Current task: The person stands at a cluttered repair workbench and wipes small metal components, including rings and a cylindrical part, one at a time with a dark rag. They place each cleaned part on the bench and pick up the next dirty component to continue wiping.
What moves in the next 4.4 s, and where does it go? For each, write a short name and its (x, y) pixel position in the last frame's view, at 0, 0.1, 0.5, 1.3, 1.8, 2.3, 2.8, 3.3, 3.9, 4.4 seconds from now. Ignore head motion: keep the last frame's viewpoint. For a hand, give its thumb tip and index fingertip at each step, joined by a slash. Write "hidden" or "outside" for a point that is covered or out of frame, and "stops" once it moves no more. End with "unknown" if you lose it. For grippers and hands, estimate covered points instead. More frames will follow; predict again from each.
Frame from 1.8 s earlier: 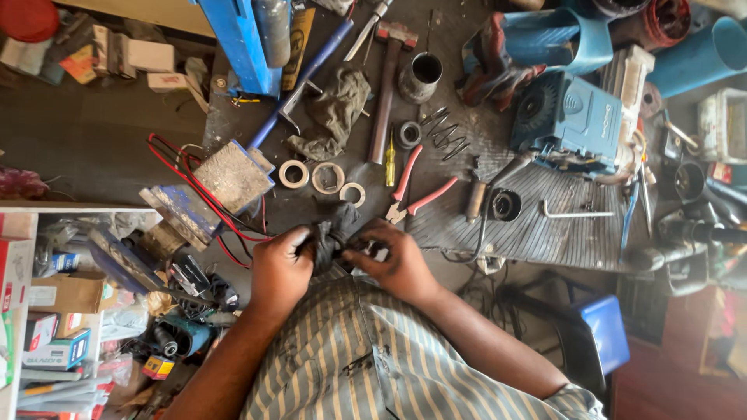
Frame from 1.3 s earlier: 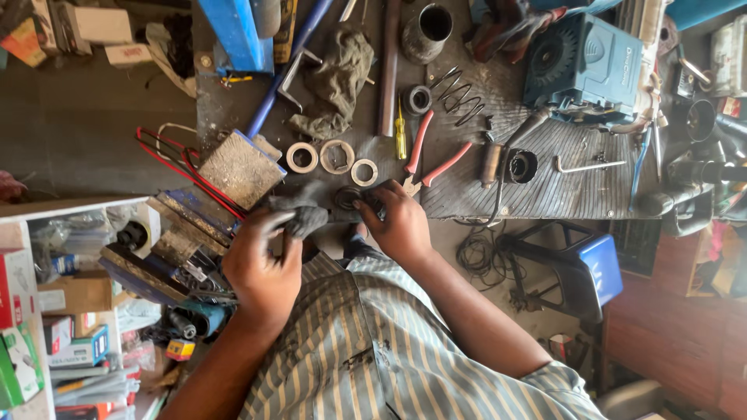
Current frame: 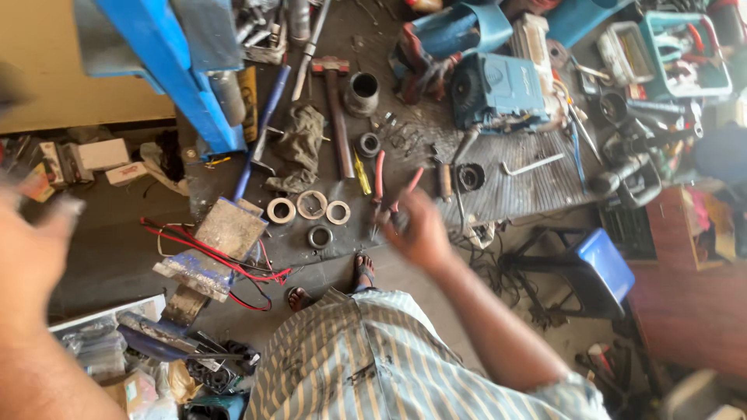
coil spring: (400, 132) (400, 132) (400, 132) (400, 132) (400, 132) (400, 132) (400, 132) (400, 132) (417, 125) (438, 209)
red, grey and navy striped rag: (423, 68) (423, 68) (417, 64) (382, 229) (409, 213) (430, 249) (384, 289) (334, 282) (364, 252) (343, 265)
small black rag: (102, 102) (80, 84) hidden hidden hidden hidden hidden hidden hidden hidden
right hand: (381, 219)/(391, 200) (409, 156)/(424, 123) (411, 39)/(434, 35) (401, 227)/(399, 190) (435, 196)/(409, 197) (460, 197)/(403, 245) (465, 268)/(431, 236) (411, 143)/(407, 126) (446, 120)/(448, 113) (464, 197)/(464, 191)

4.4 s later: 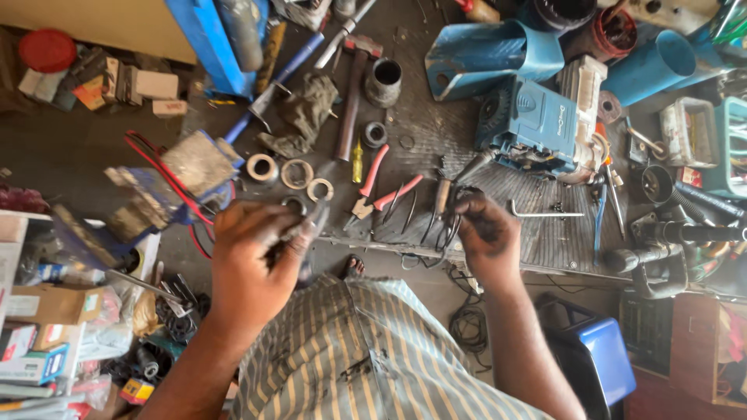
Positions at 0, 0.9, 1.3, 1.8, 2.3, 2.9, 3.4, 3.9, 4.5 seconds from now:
coil spring: (423, 222) (355, 297) (340, 305) (327, 317) (424, 260) (439, 212) (426, 224) (420, 230) (435, 246)
red, grey and navy striped rag: (298, 239) (300, 297) (298, 290) (280, 283) (250, 244) (394, 219) (374, 230) (363, 242) (400, 267)
left hand: (307, 233)/(301, 224) (254, 322)/(296, 279) (283, 308)/(300, 280) (272, 330)/(269, 324) (253, 246)/(249, 234) (407, 235)/(412, 201) (378, 234)/(392, 218) (366, 230)/(372, 224) (417, 276)/(417, 252)
right hand: (456, 221)/(458, 214) (388, 299)/(392, 292) (372, 315)/(376, 305) (369, 315)/(370, 310) (455, 268)/(454, 262) (457, 209)/(457, 206) (444, 221)/(444, 213) (448, 232)/(455, 204) (444, 236)/(442, 254)

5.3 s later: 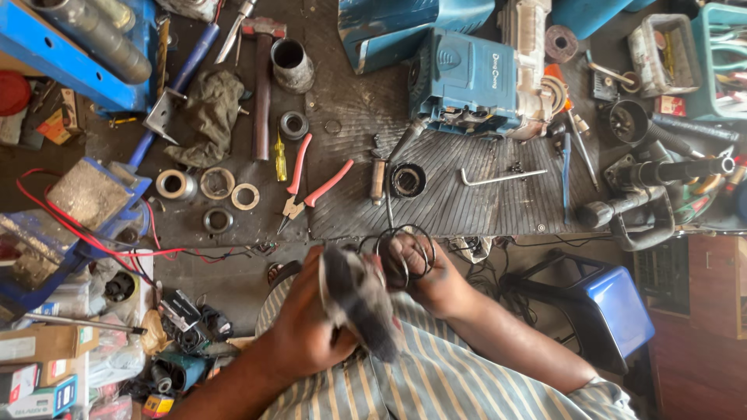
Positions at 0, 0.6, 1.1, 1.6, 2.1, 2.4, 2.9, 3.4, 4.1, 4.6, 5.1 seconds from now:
coil spring: (397, 253) (371, 222) (329, 296) (274, 198) (310, 166) (280, 168) (266, 154) (260, 151) (248, 210) (333, 190) (360, 202)
red, grey and navy striped rag: (356, 301) (335, 223) (315, 232) (264, 215) (308, 247) (273, 239) (254, 205) (232, 236) (235, 215) (305, 227) (339, 241)
left hand: (372, 327)/(367, 298) (330, 228)/(342, 212) (338, 247)/(334, 240) (264, 199)/(273, 189) (316, 225)/(319, 230) (289, 234)/(292, 236) (257, 183)/(270, 174) (234, 207)/(247, 204) (228, 185)/(260, 190) (285, 188)/(321, 194) (321, 203)/(367, 179)
right hand: (396, 238)/(396, 268) (404, 208)/(398, 192) (372, 260)/(373, 254) (380, 219)/(380, 218) (315, 206)/(317, 201) (295, 229)/(289, 229) (307, 231)/(312, 214) (304, 122)/(319, 113) (319, 160)/(322, 151) (364, 198)/(371, 203) (394, 219)/(401, 220)

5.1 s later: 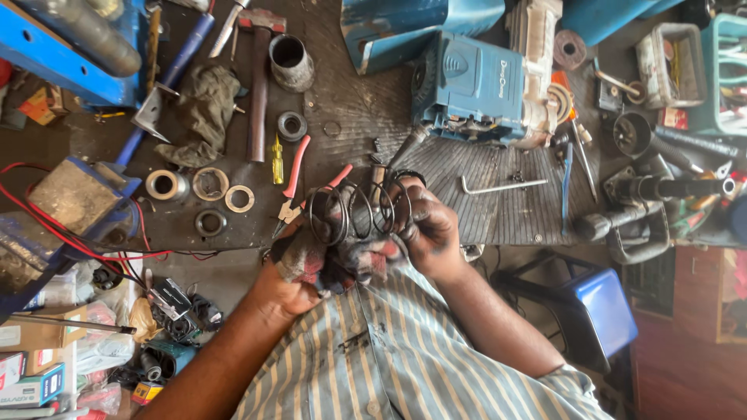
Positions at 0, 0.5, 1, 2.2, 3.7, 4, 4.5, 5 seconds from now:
coil spring: (358, 212) (374, 226) (362, 257) (351, 264) (387, 228) (355, 238) (356, 228) (345, 292)
red, grey and navy striped rag: (336, 254) (329, 251) (323, 298) (332, 279) (352, 231) (340, 216) (198, 225) (324, 274)
left hand: (319, 216)/(367, 189) (306, 242)/(347, 206) (329, 303)/(331, 295) (315, 244)/(339, 240) (333, 258)/(328, 224) (324, 240)/(319, 227) (248, 238)/(224, 211) (307, 268)/(332, 248)
right hand: (392, 230)/(400, 230) (402, 231)/(403, 229) (391, 264)/(395, 264) (363, 249)/(375, 228) (392, 212)/(386, 188) (354, 245)/(358, 198) (397, 216)/(377, 193) (355, 228)/(350, 216)

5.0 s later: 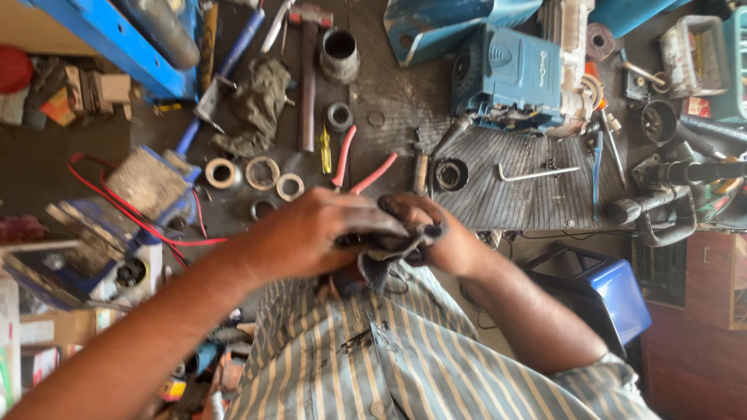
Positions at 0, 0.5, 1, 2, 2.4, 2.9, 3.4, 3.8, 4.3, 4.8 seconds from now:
coil spring: (394, 274) (358, 239) (363, 234) (362, 228) (399, 215) (409, 218) (465, 200) (424, 208) (421, 202) (333, 167)
red, grey and navy striped rag: (383, 254) (350, 259) (313, 248) (324, 236) (371, 244) (379, 213) (223, 190) (428, 229) (286, 198) (203, 239)
left hand: (365, 250)/(391, 230) (343, 241)/(379, 236) (321, 244)/(322, 200) (334, 238)/(333, 224) (357, 247)/(362, 224) (387, 191)/(396, 174) (228, 210)/(230, 148) (402, 241)/(410, 219) (280, 187)/(303, 192) (208, 245)/(210, 229)
right hand: (400, 214)/(388, 205) (416, 225)/(396, 192) (398, 252)/(405, 208) (379, 238)/(384, 223) (407, 225)/(416, 189) (410, 231)/(425, 226) (488, 209)/(482, 199) (447, 188)/(426, 179) (413, 205)/(418, 202) (288, 176)/(279, 142)

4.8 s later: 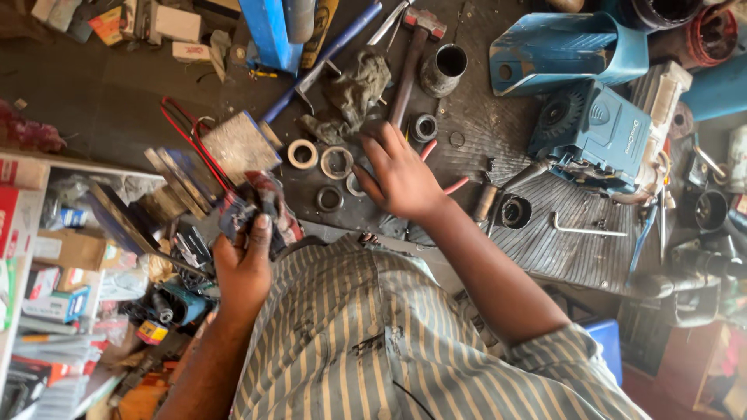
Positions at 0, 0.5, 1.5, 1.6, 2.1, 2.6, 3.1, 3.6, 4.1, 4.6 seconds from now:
coil spring: (407, 175) (335, 120) stops
red, grey and navy striped rag: (259, 210) (307, 233) (404, 180) (367, 192) (379, 179) (268, 210) (310, 239) (386, 236) (381, 237) (329, 250)
olive green rag: (354, 91) (371, 93) (402, 132) (417, 149) (416, 217) (520, 150) (406, 35) (395, 35) stops
left hand: (264, 217)/(267, 201) (306, 247)/(311, 230) (390, 248)/(394, 203) (376, 220)/(377, 177) (339, 189)/(348, 196) (248, 230)/(275, 195) (316, 250)/(311, 222) (358, 236)/(350, 223) (339, 218)/(361, 210) (352, 220)/(365, 212)
right hand: (358, 171)/(359, 136) (380, 70)/(395, 47) (463, 179)/(381, 137) (407, 205)/(362, 162) (394, 223)/(420, 185) (562, 142)/(539, 150) (418, 97)/(457, 42) (433, 256)/(430, 233) (418, 214)/(417, 206) (465, 160)/(467, 137)

